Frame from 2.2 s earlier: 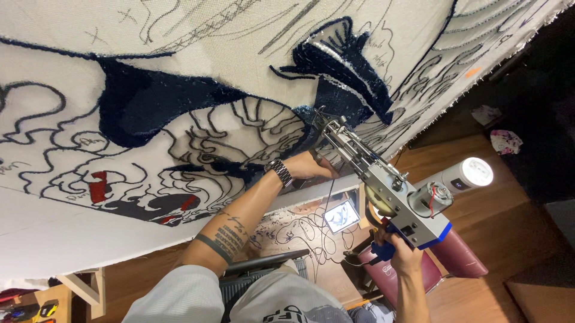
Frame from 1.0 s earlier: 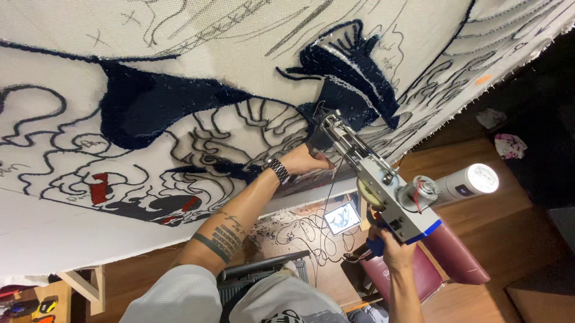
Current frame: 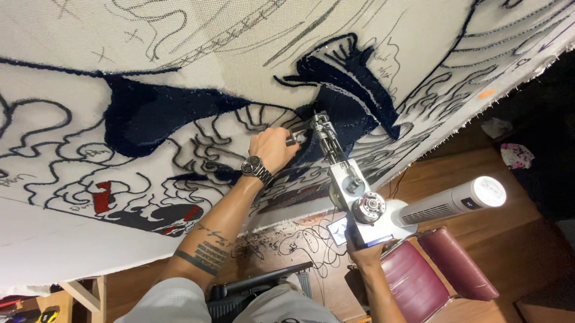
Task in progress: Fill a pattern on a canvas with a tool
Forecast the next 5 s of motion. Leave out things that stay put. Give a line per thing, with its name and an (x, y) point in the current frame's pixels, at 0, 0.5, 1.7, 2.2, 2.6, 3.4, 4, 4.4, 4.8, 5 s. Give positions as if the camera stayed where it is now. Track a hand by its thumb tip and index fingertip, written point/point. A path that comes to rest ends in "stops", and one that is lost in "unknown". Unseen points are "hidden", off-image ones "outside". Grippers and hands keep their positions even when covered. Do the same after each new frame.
silver and blue tufting gun: (349, 181) (351, 178) (357, 171) (367, 173) (385, 193) (408, 229) (428, 241) (419, 232) stops
left hand: (296, 144)/(285, 152) (296, 140)/(285, 149) (299, 128)/(287, 138) (303, 133)/(295, 141) (345, 166)/(350, 166) (360, 204)/(365, 203) (372, 214)/(380, 214) (361, 210)/(369, 198) (366, 204)/(369, 196) (368, 203)/(369, 195)
right hand: (339, 225)/(349, 216) (333, 219)/(353, 211) (354, 231)/(362, 224) (363, 233)/(364, 225) (381, 249)/(389, 237) (410, 290)/(408, 281) (420, 296)/(418, 294) (430, 281)/(409, 270) (438, 280)/(425, 275) (405, 284)/(401, 289)

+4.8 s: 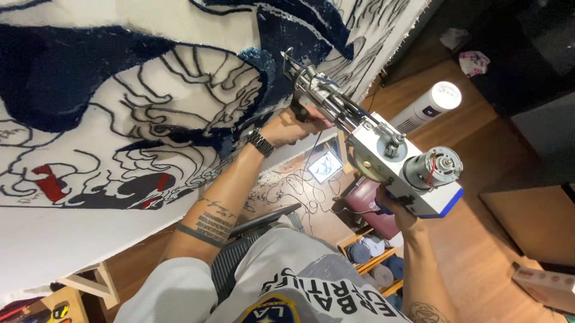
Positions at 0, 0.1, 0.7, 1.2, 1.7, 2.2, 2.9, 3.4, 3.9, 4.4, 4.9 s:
silver and blue tufting gun: (378, 144) (380, 144) (371, 137) (354, 135) (360, 132) (362, 128) (346, 130) (342, 126) (338, 123) (317, 116) (307, 115)
left hand: (330, 126)/(332, 118) (331, 125)/(331, 118) (324, 125)/(322, 117) (312, 120)/(309, 115) (309, 122)/(305, 116) (304, 124)/(301, 121) (289, 117)/(281, 118) (290, 115)/(280, 117) (287, 112)/(278, 114) (264, 92)/(246, 103) (246, 83)/(235, 96)
right hand: (407, 185)/(395, 184) (377, 195)/(375, 200) (376, 190)/(375, 197) (352, 183)/(357, 192) (362, 185)/(360, 180) (366, 184)/(361, 173) (343, 180)/(344, 176) (335, 174)/(342, 173) (332, 171)/(337, 170) (316, 166)/(323, 158) (310, 163)/(315, 160)

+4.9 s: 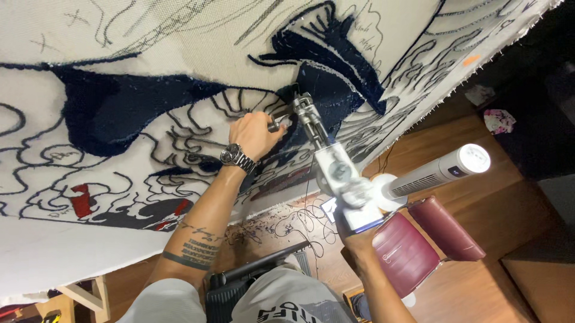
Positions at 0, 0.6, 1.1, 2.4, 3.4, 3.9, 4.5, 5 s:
silver and blue tufting gun: (336, 165) (343, 162) (342, 162) (343, 156) (352, 146) (377, 170) (397, 187) (374, 184)
left hand: (282, 130)/(269, 140) (285, 125)/(272, 139) (283, 125)/(270, 141) (281, 120)/(268, 130) (281, 104)/(268, 122) (331, 149)/(345, 138) (349, 162)/(348, 170) (320, 156)/(304, 172)
right hand: (332, 212)/(338, 210) (332, 209)/(337, 206) (332, 214)/(347, 206) (333, 201)/(342, 197) (343, 197)/(346, 200) (373, 226)/(377, 216) (393, 250)/(388, 244) (378, 239)/(379, 228)

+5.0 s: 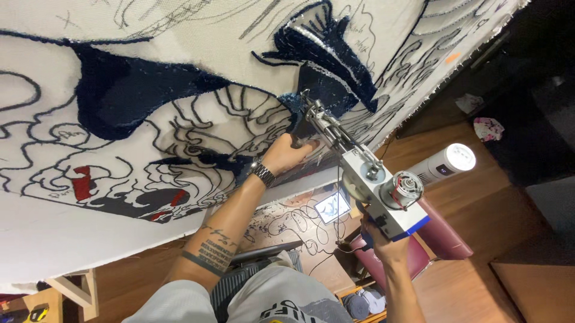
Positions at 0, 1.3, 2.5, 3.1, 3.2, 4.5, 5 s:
silver and blue tufting gun: (366, 172) (346, 161) (335, 153) (336, 150) (337, 148) (343, 142) (357, 154)
left hand: (316, 144)/(300, 159) (298, 134)/(288, 148) (282, 112)/(266, 127) (279, 110)/(263, 116) (279, 109)/(263, 115) (284, 95)/(265, 107) (301, 109)/(281, 129)
right hand: (369, 225)/(369, 215) (346, 212)/(359, 209) (335, 203)/(336, 196) (341, 202)/(341, 191) (352, 197)/(344, 186) (361, 195)/(349, 188) (354, 213)/(358, 201)

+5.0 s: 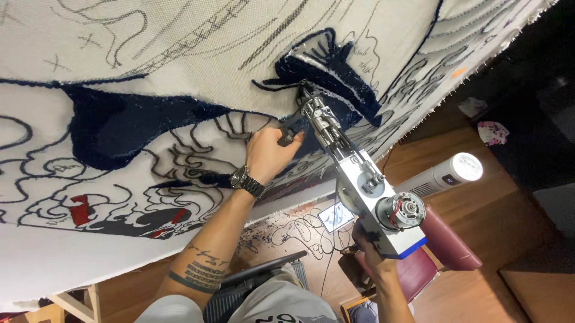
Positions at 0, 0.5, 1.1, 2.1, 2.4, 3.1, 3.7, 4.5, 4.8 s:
silver and blue tufting gun: (362, 177) (378, 197) (371, 200) (356, 183) (353, 176) (340, 171) (344, 169) (348, 163) (350, 160)
left hand: (302, 133)/(282, 155) (315, 150)/(292, 173) (311, 169)/(286, 183) (299, 152)/(275, 166) (296, 146)/(272, 158) (286, 133)/(267, 150) (286, 134)/(266, 142) (285, 125)/(268, 137) (285, 120)/(268, 133)
right hand: (359, 235)/(363, 222) (373, 250)/(370, 243) (372, 256)/(378, 243) (358, 244)/(359, 232) (356, 235)/(357, 227) (343, 226)/(342, 222) (346, 228)/(349, 218) (351, 225)/(352, 215) (350, 221)/(351, 215)

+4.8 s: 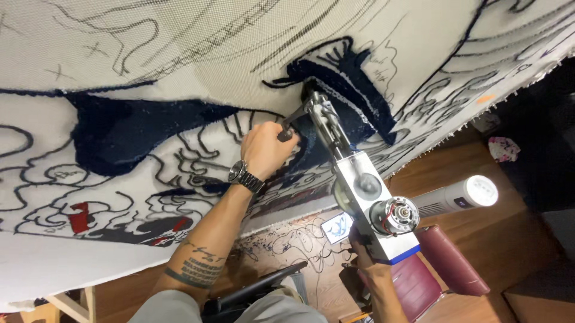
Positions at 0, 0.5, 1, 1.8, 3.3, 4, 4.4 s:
silver and blue tufting gun: (358, 177) (366, 181) (384, 213) (371, 215) (349, 186) (355, 183) (364, 203)
left hand: (293, 133)/(275, 147) (296, 142)/(280, 158) (312, 170)/(297, 187) (305, 181)/(291, 198) (292, 149)/(277, 163) (293, 149)/(275, 161) (299, 166)/(282, 182)
right hand: (355, 240)/(357, 233) (363, 248)/(363, 237) (373, 271)/(378, 263) (370, 283)/(376, 278) (347, 242)/(355, 226) (350, 242)/(362, 226) (382, 254)/(379, 245)

